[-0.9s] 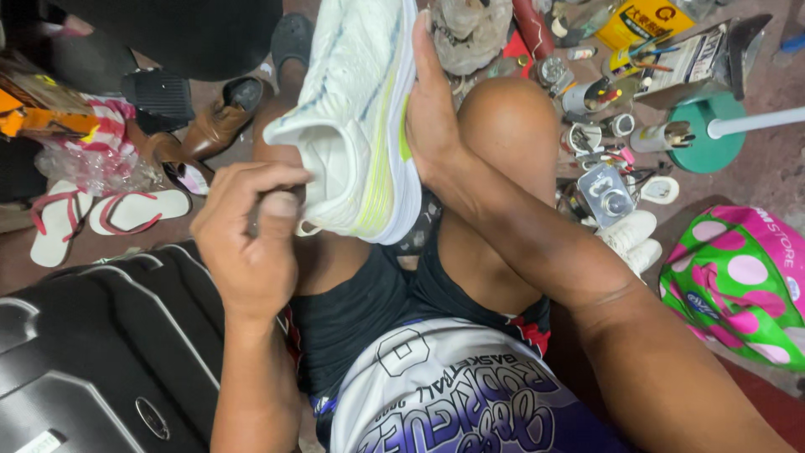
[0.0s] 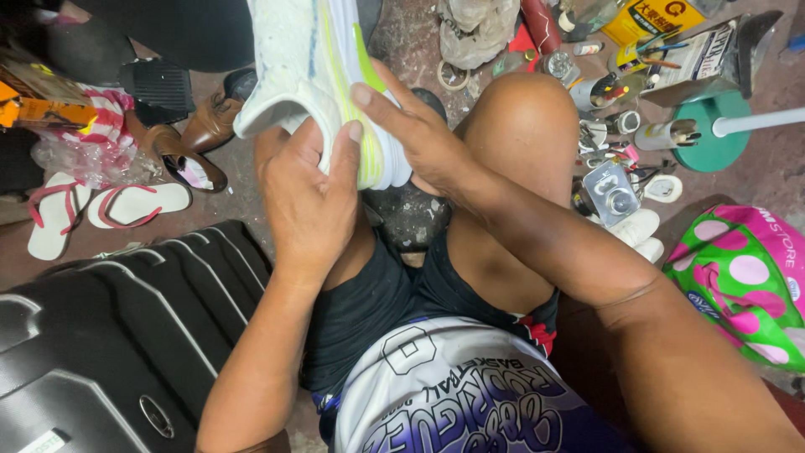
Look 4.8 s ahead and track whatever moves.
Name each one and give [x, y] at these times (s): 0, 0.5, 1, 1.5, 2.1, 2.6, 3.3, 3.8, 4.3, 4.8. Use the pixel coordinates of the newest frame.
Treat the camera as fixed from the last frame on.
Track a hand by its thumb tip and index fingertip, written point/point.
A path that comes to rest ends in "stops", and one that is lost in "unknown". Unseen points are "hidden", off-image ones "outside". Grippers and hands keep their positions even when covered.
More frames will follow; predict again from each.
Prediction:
white sneaker with yellow-green stripes: [314, 82] [369, 69] [461, 37] outside [318, 5] outside [324, 2] [307, 6] [244, 87] [255, 143]
left hand: [356, 128]/[351, 112] [307, 170]/[322, 114] [490, 398]/[512, 390] [238, 62]/outside [219, 63]/[248, 4] [232, 72]/[251, 24] [243, 77]/[253, 24] [177, 73]/[233, 3] [157, 86]/[216, 1] [158, 104]/[285, 51]
right hand: [368, 88]/[339, 57] [436, 35]/[354, 56] [516, 43]/[408, 8] [472, 40]/[383, 73] [507, 7]/[414, 2] [444, 56]/[428, 6] [441, 66]/[425, 9] [408, 91]/[416, 8] [344, 232]/[342, 93] [381, 128]/[330, 165]

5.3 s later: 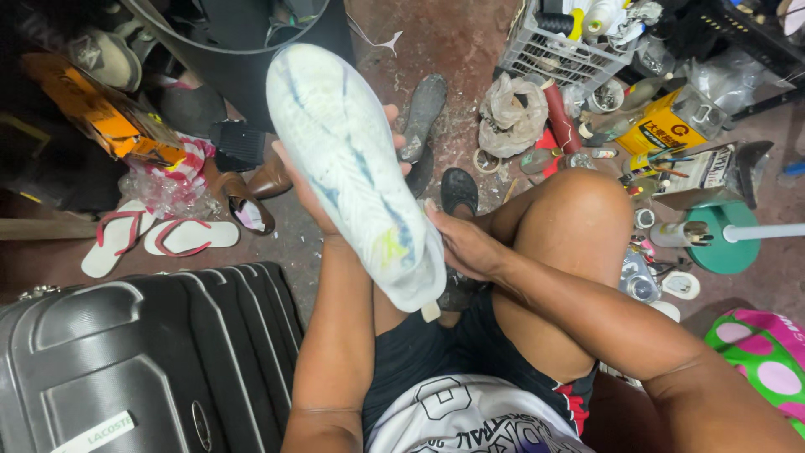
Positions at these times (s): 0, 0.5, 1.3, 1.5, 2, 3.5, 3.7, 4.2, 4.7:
white sneaker with yellow-green stripes: [356, 176] [397, 166] [496, 86] [513, 84] [536, 85] hidden hidden hidden hidden
left hand: [273, 148]/[352, 95] [290, 129]/[309, 85] [265, 137]/[316, 90] [279, 134]/[332, 102] [357, 170]/[368, 181] [468, 168]/[452, 154] [464, 172]/[448, 159] [345, 168]/[346, 165] [323, 228]/[329, 244]
right hand: [431, 203]/[392, 212] [470, 190]/[422, 211] [558, 123]/[486, 119] [568, 121]/[503, 120] [603, 112]/[529, 107] [505, 150]/[478, 154] [538, 175]/[507, 166] [544, 214]/[561, 161] [518, 202]/[541, 170]

